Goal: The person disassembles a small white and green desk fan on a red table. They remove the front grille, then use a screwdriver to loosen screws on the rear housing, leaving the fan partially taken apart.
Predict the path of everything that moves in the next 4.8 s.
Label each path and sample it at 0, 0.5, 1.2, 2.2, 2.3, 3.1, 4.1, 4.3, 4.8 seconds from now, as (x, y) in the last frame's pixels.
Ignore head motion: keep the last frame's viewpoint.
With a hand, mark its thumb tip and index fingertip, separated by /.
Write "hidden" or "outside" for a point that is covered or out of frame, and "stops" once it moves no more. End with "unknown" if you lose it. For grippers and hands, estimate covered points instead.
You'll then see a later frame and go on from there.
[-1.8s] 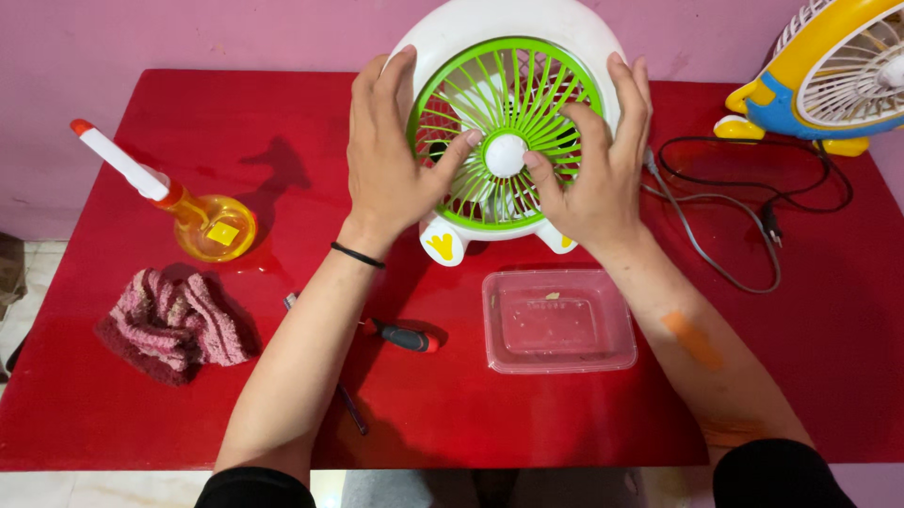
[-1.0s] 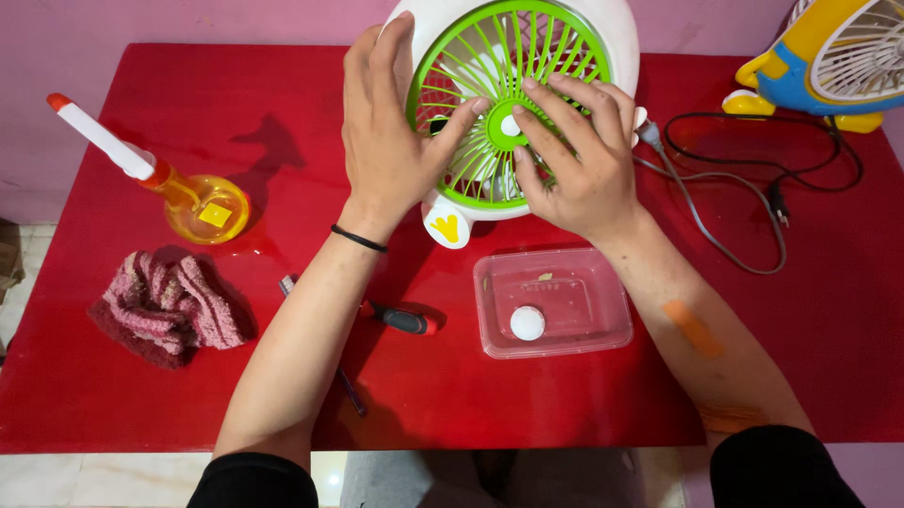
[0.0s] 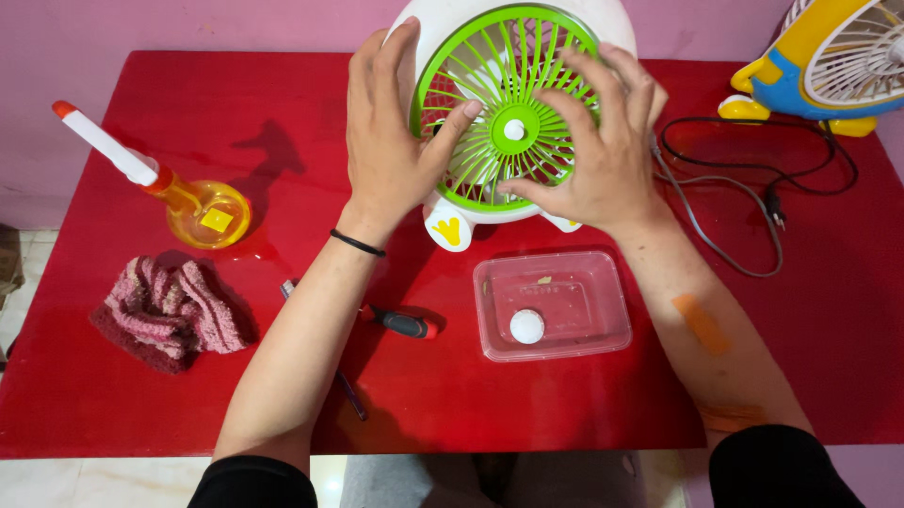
white desk fan body: (514, 102) (512, 103) (502, 94) (498, 93) (502, 93) (497, 94) (476, 106) stops
green fan grille: (513, 113) (513, 117) (504, 122) (503, 123) (507, 124) (503, 125) (696, 189) (806, 256) (840, 327)
left hand: (475, 108)/(406, 32) (488, 139)/(431, 51) (476, 168)/(448, 83) (471, 151)/(448, 101) (477, 150)/(448, 102) (485, 158)/(445, 120) (671, 199)/(673, 140) (793, 248)/(807, 164) (812, 313)/(839, 255)
right hand: (505, 184)/(549, 89) (524, 194)/(558, 65) (521, 164)/(552, 81) (532, 164)/(550, 84) (534, 163)/(551, 82) (543, 167)/(538, 81) (713, 259)/(792, 162) (823, 327)/(894, 253) (858, 377)/outside

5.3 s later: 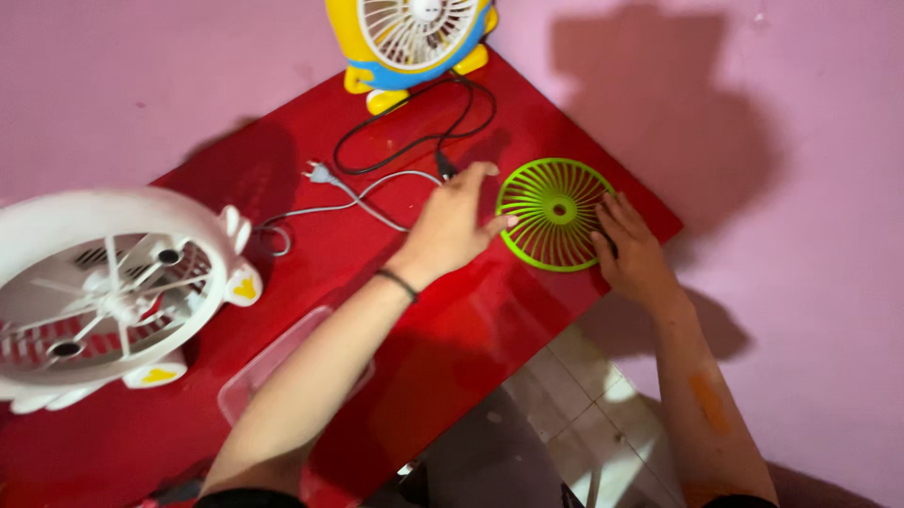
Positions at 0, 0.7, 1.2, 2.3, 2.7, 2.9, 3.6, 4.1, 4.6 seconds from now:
white desk fan body: (102, 294) (105, 276) (137, 280) (163, 289) (156, 289) (149, 289) (137, 276) (134, 279) (160, 309)
left hand: (518, 217)/(494, 165) (100, 348)/outside (90, 355)/outside (98, 340)/outside (94, 344)/outside (95, 343)/outside (88, 352)/outside (44, 354)/outside (39, 359)/(3, 351)
right hand: (597, 236)/(600, 206) (300, 251)/(284, 192) (267, 251)/(243, 196) (262, 257)/(248, 200) (261, 259)/(247, 199) (258, 261)/(245, 199) (261, 248)/(245, 193) (259, 236)/(237, 194) (252, 253)/(246, 215)

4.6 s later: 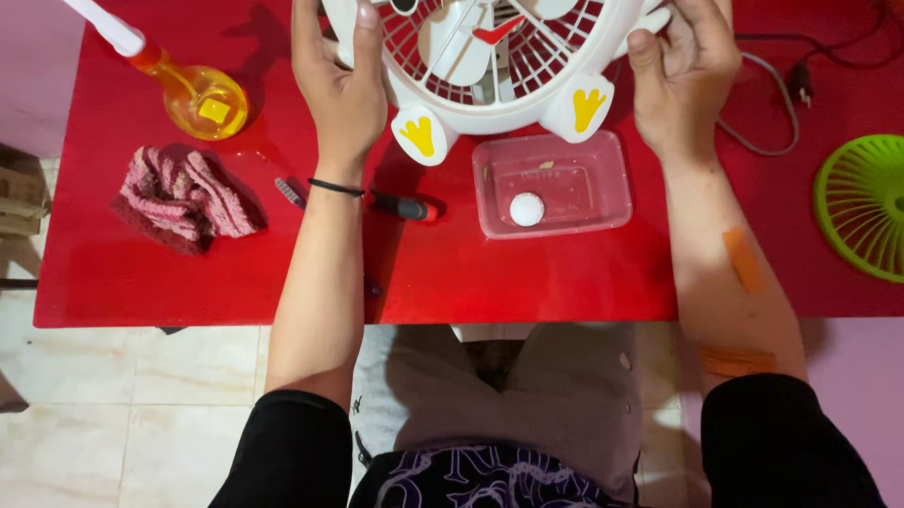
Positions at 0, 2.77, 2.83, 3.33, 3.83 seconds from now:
white desk fan body: (487, 42) hidden hidden (488, 62) (450, 55)

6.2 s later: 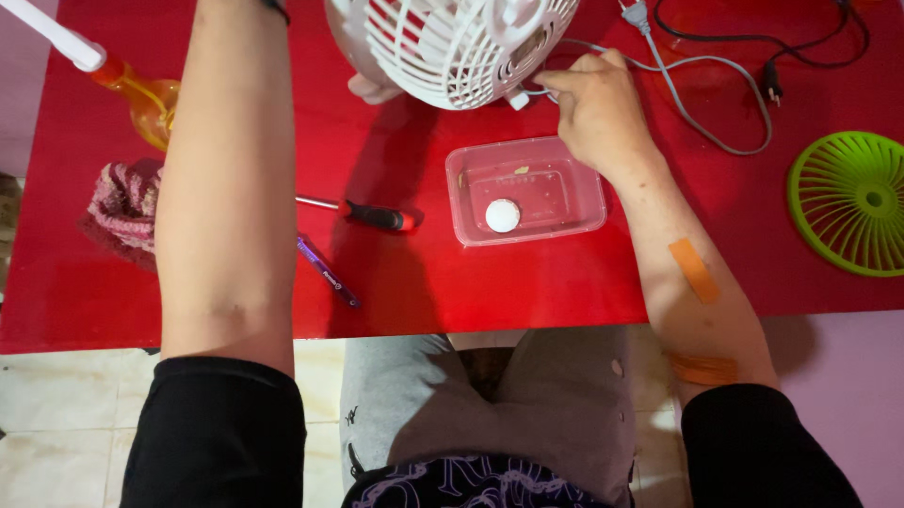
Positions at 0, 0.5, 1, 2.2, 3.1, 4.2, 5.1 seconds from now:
white desk fan body: hidden hidden (458, 31) outside outside outside outside
red and black screwdriver: (366, 213) (366, 213) (366, 213) outside outside outside outside
right hand: (567, 93)/(537, 81) (547, 117)/(515, 113) (515, 113)/(521, 97) outside outside outside outside

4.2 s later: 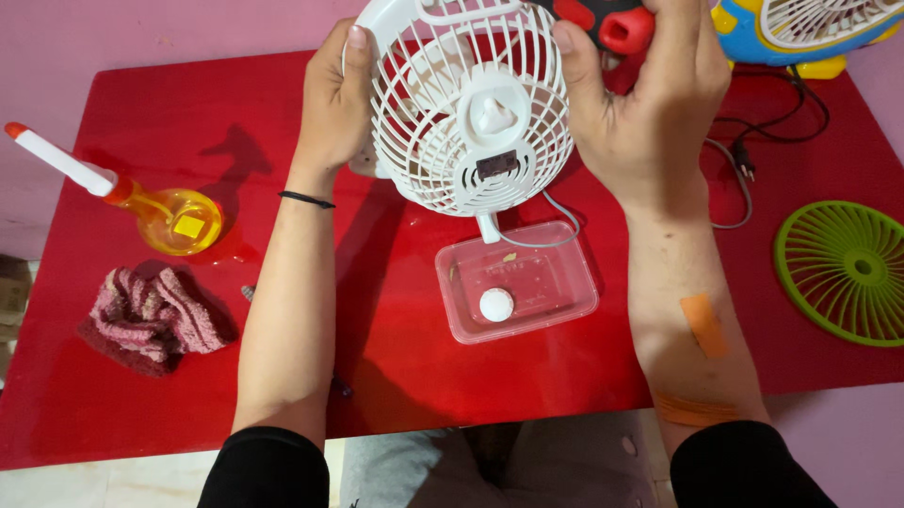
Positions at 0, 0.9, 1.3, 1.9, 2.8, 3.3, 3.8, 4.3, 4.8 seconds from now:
red and black screwdriver: (593, 17) (557, 14) (505, 11) outside outside outside outside stops
left hand: (356, 32)/(392, 30) (362, 36)/(388, 36) (369, 48)/(394, 47) (361, 43)/(392, 62) (360, 35)/(393, 51) stops
right hand: (574, 41)/outside (554, 43)/outside (500, 59)/(538, 23) (477, 50)/(491, 14) (457, 25)/(498, 5) (471, 23)/outside outside outside (481, 8)/outside

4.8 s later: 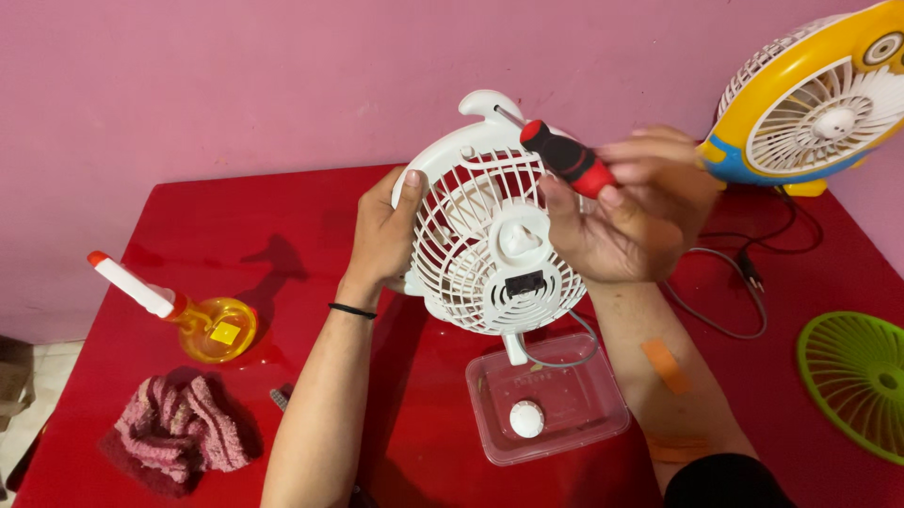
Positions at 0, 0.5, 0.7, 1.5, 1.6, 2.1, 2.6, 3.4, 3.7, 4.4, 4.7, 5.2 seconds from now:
right hand: (538, 191)/(601, 193) (557, 185)/(601, 184) (560, 187)/(598, 192) (560, 175)/(602, 181) (561, 180)/(604, 176) (560, 178)/(613, 181) (560, 182)/(615, 178) (571, 179)/(619, 171) (560, 174)/(615, 176) (561, 173)/(615, 171) (568, 171)/(625, 165) (597, 177)/(641, 153)

